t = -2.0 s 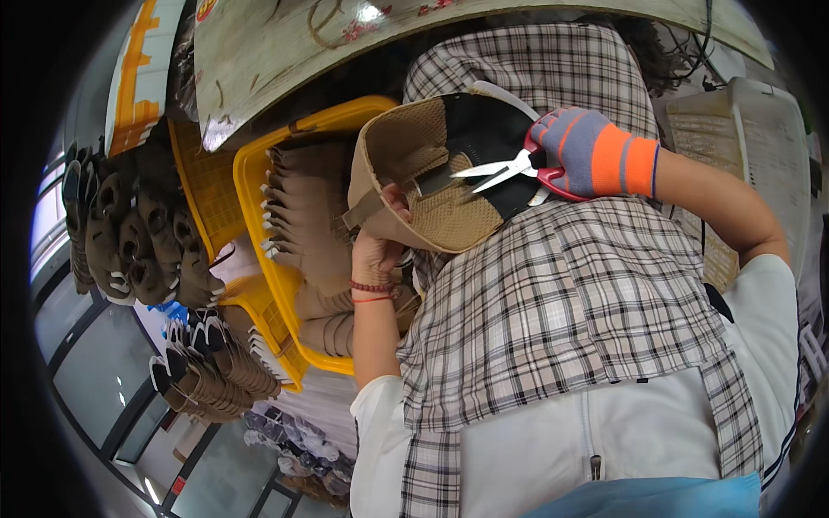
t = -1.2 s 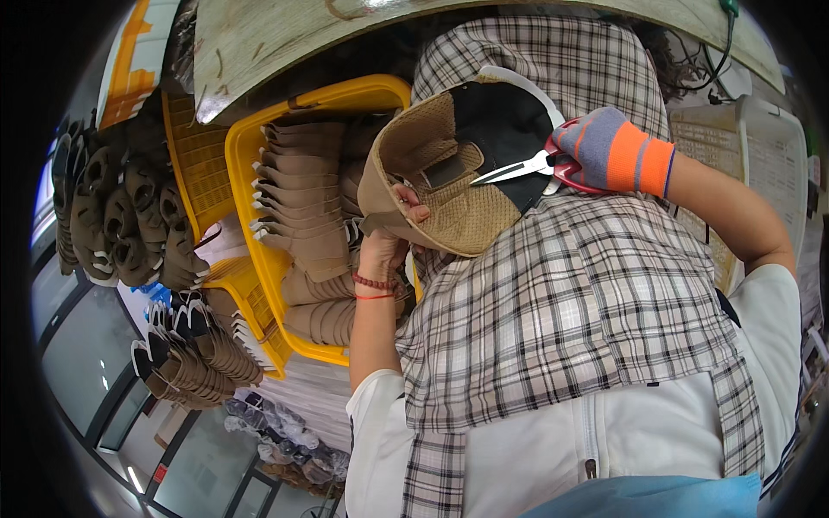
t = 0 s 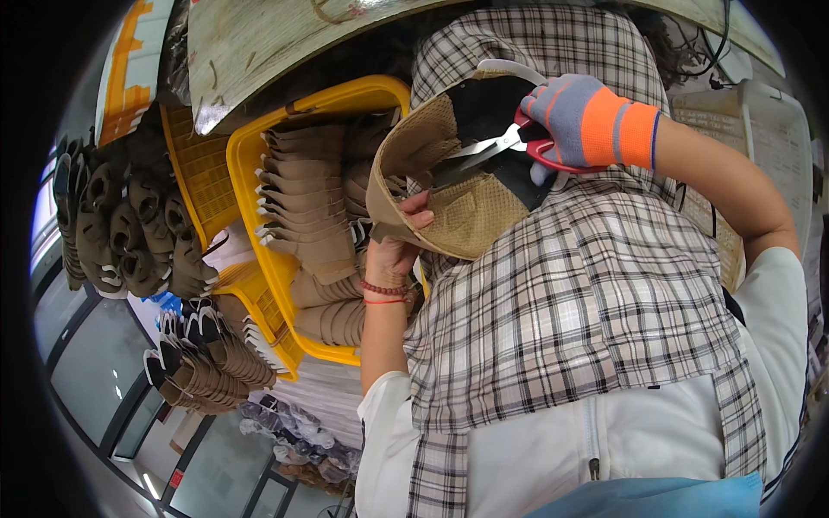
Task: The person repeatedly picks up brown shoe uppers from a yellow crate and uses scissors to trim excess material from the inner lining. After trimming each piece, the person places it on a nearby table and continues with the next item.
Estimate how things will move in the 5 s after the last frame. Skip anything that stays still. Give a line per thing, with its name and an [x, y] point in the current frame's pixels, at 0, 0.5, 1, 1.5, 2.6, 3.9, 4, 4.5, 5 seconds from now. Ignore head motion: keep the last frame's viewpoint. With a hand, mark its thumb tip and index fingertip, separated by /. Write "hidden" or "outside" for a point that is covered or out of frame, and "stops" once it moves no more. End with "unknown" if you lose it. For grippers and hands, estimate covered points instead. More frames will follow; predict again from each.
red-handled scissors: [510, 140] [484, 169] [505, 147] [481, 140] [462, 152] [537, 129] [550, 121] [568, 99] outside
brown shoe upper: [456, 166] [457, 170] [459, 161] [458, 169] [454, 170] [440, 162] [397, 180] outside [264, 35]
left hand: [429, 218]/[429, 194] [428, 217]/[429, 193] [402, 187]/[399, 166] [371, 170]/[380, 161] [364, 174]/[372, 157] [390, 150]/[386, 129] [351, 168]/[348, 137] unknown
right hand: [534, 152]/[536, 120] [511, 184]/[521, 149] [525, 159]/[561, 157] [481, 148]/[543, 160] [464, 180]/[522, 160] [558, 147]/[571, 153] [576, 146]/[570, 145] [566, 113]/[561, 111] outside

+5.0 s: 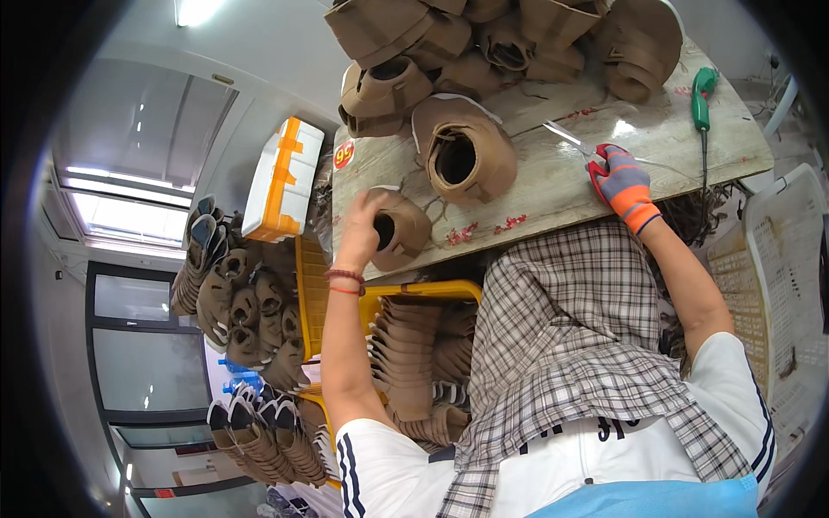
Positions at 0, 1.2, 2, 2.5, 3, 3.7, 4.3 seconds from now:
red-handled scissors: [583, 149] [592, 143] [590, 147] [593, 146] [596, 145] [619, 143] [610, 142]
brown shoe upper: [395, 229] [360, 214] [475, 157] [472, 145] stops
brown fabric trimmings: [434, 205] [434, 205] [434, 205] [434, 205] [434, 205] [442, 190] hidden
left hand: [368, 213]/[384, 192] [330, 212]/[334, 203] [429, 144]/[444, 130] [448, 119]/[456, 100] [444, 126]/[438, 97] [433, 198]/[403, 174] [515, 249]/[488, 202]
right hand: [593, 164]/[603, 150] [599, 158]/[609, 144] [596, 161]/[606, 147] [598, 162]/[608, 149] [600, 162]/[610, 148] [618, 162]/[630, 147] [610, 159]/[620, 143]

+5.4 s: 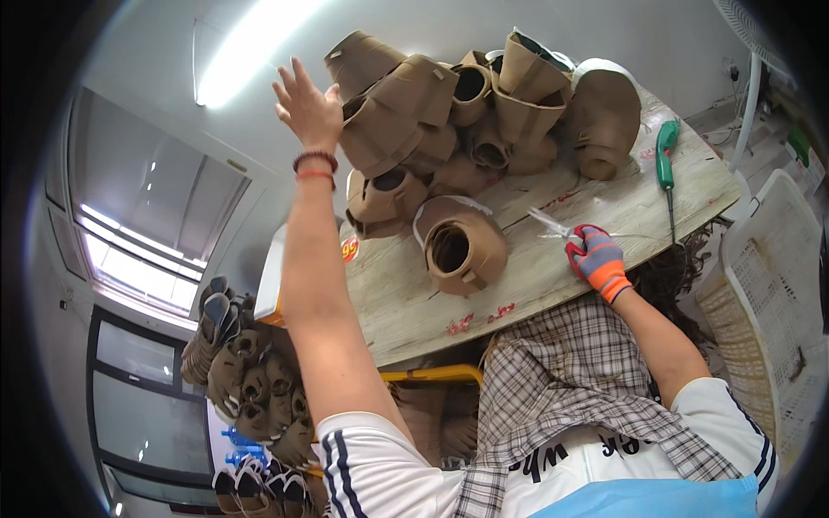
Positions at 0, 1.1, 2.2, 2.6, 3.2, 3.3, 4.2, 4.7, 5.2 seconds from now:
red-handled scissors: [567, 233] [597, 242] [556, 374] [555, 378] [541, 379] [527, 387] [524, 385] [526, 384] [529, 419]
brown shoe upper: [365, 65] [484, 410] [520, 408] [518, 409] [520, 409] [520, 409] [519, 413] [510, 411] [511, 422]
left hand: [336, 86]/[295, 62] [416, 434]/[426, 437] [478, 417]/[482, 407] [471, 416]/[478, 404] [476, 416]/[482, 402] [475, 415]/[482, 402] [472, 416]/[481, 402] [461, 423]/[469, 411] [489, 451]/[491, 442]
right hand: [572, 247]/[580, 233] [593, 260]/[597, 243] [569, 377]/[563, 364] [570, 379]/[565, 366] [557, 379]/[545, 364] [546, 383]/[535, 370] [543, 382]/[537, 366] [540, 387]/[534, 372] [549, 413]/[543, 401]

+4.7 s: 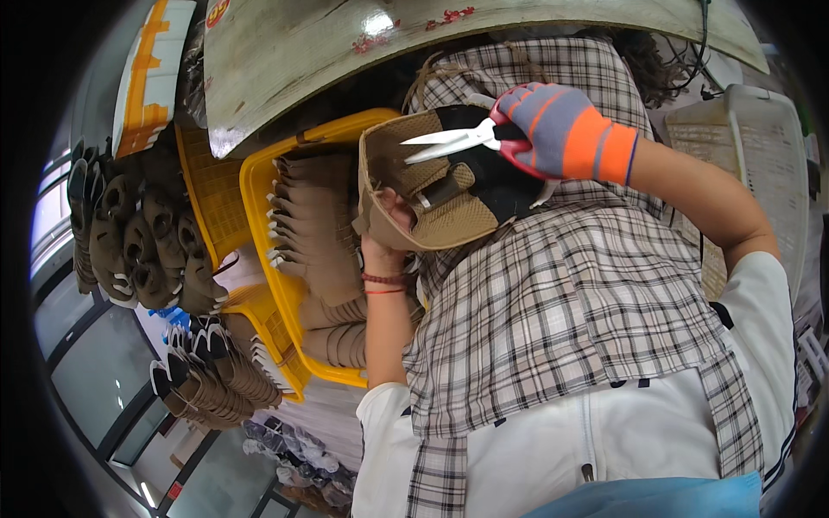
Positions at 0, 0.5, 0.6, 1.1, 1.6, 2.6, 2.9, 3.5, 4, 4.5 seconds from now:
red-handled scissors: [484, 133] [481, 192] [477, 193] [483, 180] [512, 187] [515, 173] [490, 188] [486, 193] [516, 152] [500, 162]
brown shoe upper: [447, 179] [447, 196] [447, 196] [451, 193] [455, 189] [456, 189] [456, 189] [457, 188] [462, 186] [465, 190]
left hand: [376, 199]/[386, 180] [420, 241]/[421, 227] [423, 241]/[425, 223] [427, 239]/[430, 223] [430, 239]/[427, 223] [438, 239]/[436, 218] [435, 238]/[436, 218] [437, 237]/[434, 217] [380, 193]/[391, 175] [387, 193]/[395, 177]
right hand: [507, 141]/[499, 116] [512, 185]/[503, 166] [507, 184]/[499, 167] [521, 165]/[517, 153] [541, 186]/[531, 166] [544, 172]/[540, 149] [518, 194]/[522, 167] [512, 205]/[529, 178] [522, 150]/[568, 173] [522, 175]/[552, 167]

